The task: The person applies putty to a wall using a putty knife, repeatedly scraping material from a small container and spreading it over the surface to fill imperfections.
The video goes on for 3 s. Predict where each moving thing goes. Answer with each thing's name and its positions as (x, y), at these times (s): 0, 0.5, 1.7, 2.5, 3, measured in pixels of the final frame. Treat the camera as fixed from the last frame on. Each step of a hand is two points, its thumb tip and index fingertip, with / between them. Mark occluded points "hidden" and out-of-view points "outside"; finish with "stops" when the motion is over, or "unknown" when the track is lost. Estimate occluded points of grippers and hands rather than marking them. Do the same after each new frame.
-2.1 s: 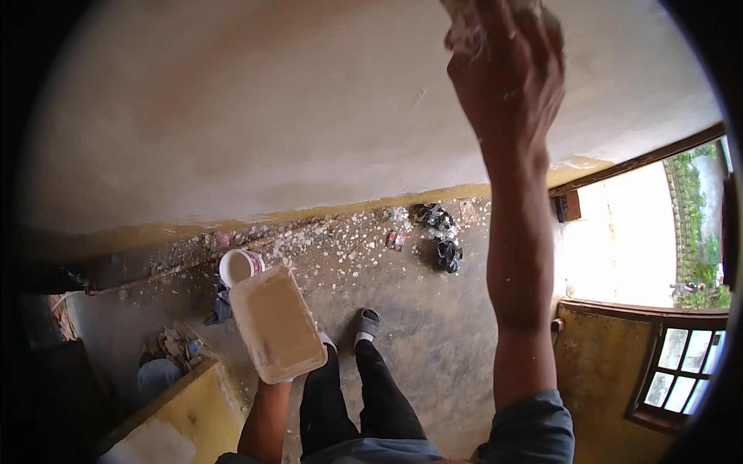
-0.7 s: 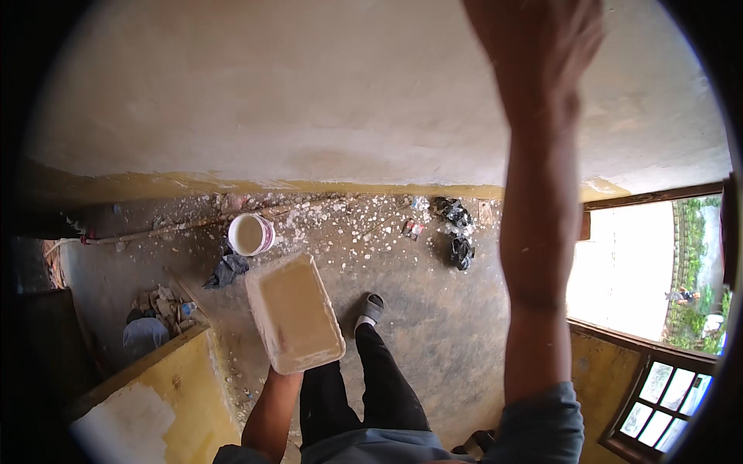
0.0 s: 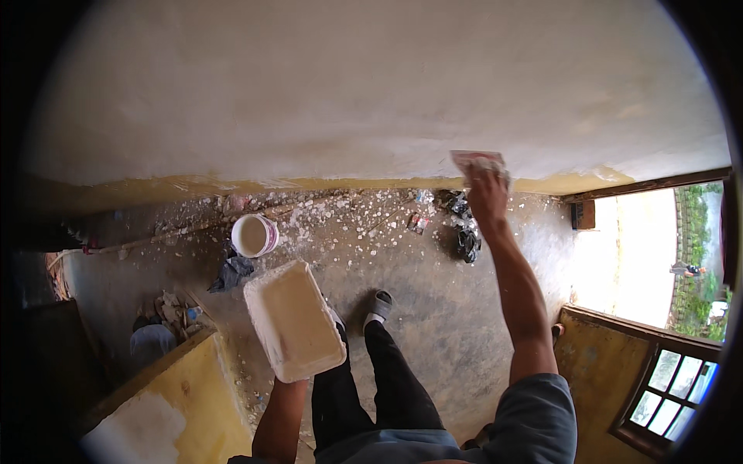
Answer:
white rectangular putty container: (294, 321) (306, 307) (294, 315) (298, 316) (305, 317)
red putty knife: (479, 166) hidden (351, 141) (398, 122) hidden
left hand: (267, 326)/(298, 303) (274, 310)/(319, 287) (267, 321)/(304, 295) (269, 320)/(308, 296) (294, 320)/(317, 294)

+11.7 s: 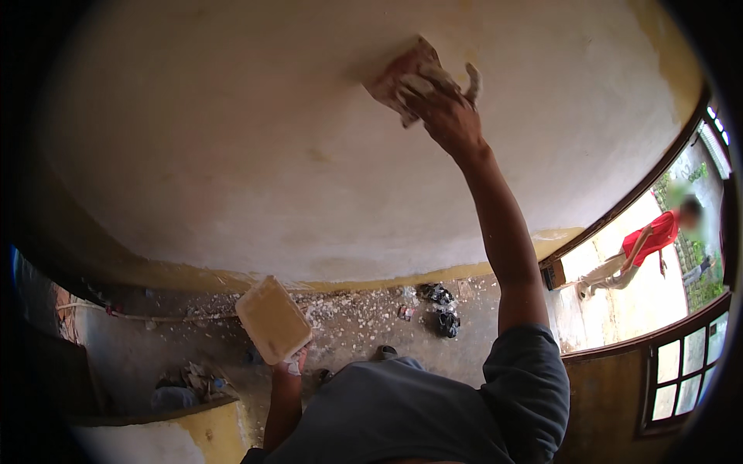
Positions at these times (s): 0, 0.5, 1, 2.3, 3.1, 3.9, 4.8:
white rectangular putty container: hidden hidden hidden hidden hidden (271, 318) (290, 307)
red putty knife: (403, 79) (526, 51) (440, 106) (391, 93) (471, 79) (387, 80) (455, 128)
right hand: (428, 103)/(410, 93) (519, 65)/(522, 49) (448, 140)/(442, 114) (408, 118)/(395, 96) (454, 96)/(469, 84) (388, 110)/(374, 86) (445, 158)/(447, 140)

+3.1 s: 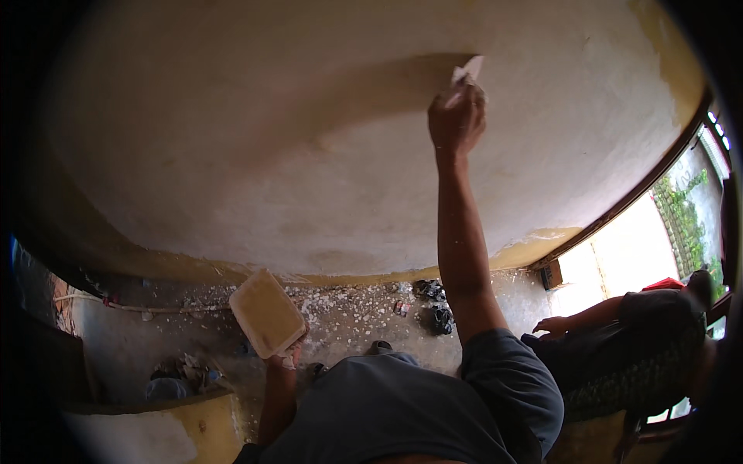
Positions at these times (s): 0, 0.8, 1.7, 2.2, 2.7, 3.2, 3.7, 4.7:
white rectangular putty container: hidden (267, 315) (285, 303) (281, 308) (276, 309) (295, 294) (309, 288) (312, 286)
red putty knife: (467, 74) (381, 75) (451, 124) (405, 164) (367, 198) (309, 281) (313, 273) (307, 262)
right hand: (449, 91)/(465, 79) (382, 105)/(367, 81) (441, 154)/(442, 135) (345, 46)/(330, 15) (357, 219)/(349, 200) (319, 273)/(320, 241) (315, 276)/(310, 245) (314, 268)/(295, 242)

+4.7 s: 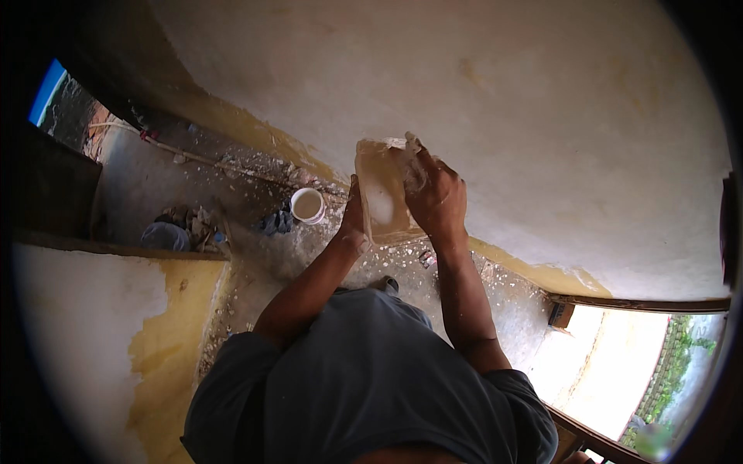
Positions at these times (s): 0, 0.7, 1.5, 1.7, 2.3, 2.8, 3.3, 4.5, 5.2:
white rectangular putty container: (385, 191) (387, 198) (393, 201) (390, 198) (395, 196) (393, 200) (389, 200) (327, 191) hidden
red putty knife: (410, 166) (411, 189) (411, 184) (406, 190) (420, 177) (411, 182) (410, 191) (490, 192) (662, 130)
left hand: (361, 174)/(387, 166) (362, 181)/(389, 173) (370, 184)/(395, 177) (364, 186)/(391, 176) (367, 183)/(394, 175) (367, 183)/(395, 176) (362, 185)/(390, 178) (301, 196)/(329, 173) unknown
right hand: (412, 176)/(410, 139) (404, 186)/(411, 153) (411, 187)/(418, 156) (411, 187)/(419, 160) (413, 184)/(429, 153) (412, 185)/(424, 155) (405, 189)/(417, 162) (510, 203)/(507, 198) (687, 167)/(678, 156)

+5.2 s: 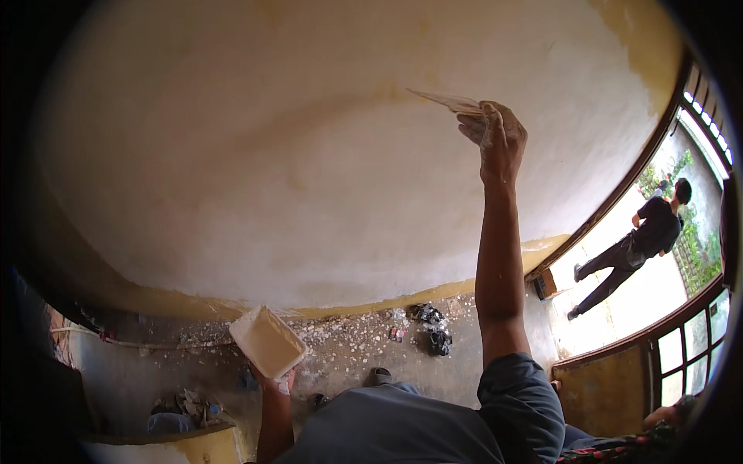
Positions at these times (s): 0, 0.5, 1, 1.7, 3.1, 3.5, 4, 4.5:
red putty knife: (450, 102) (451, 15) (472, 4) (428, 61) (441, 72) (493, 45) (389, 74) (446, 19)
right hand: (488, 105)/(482, 103) outside outside (444, 62)/(460, 59) (462, 61)/(471, 63) (496, 55)/(497, 56) (429, 40)/(440, 37) (455, 34)/(463, 35)

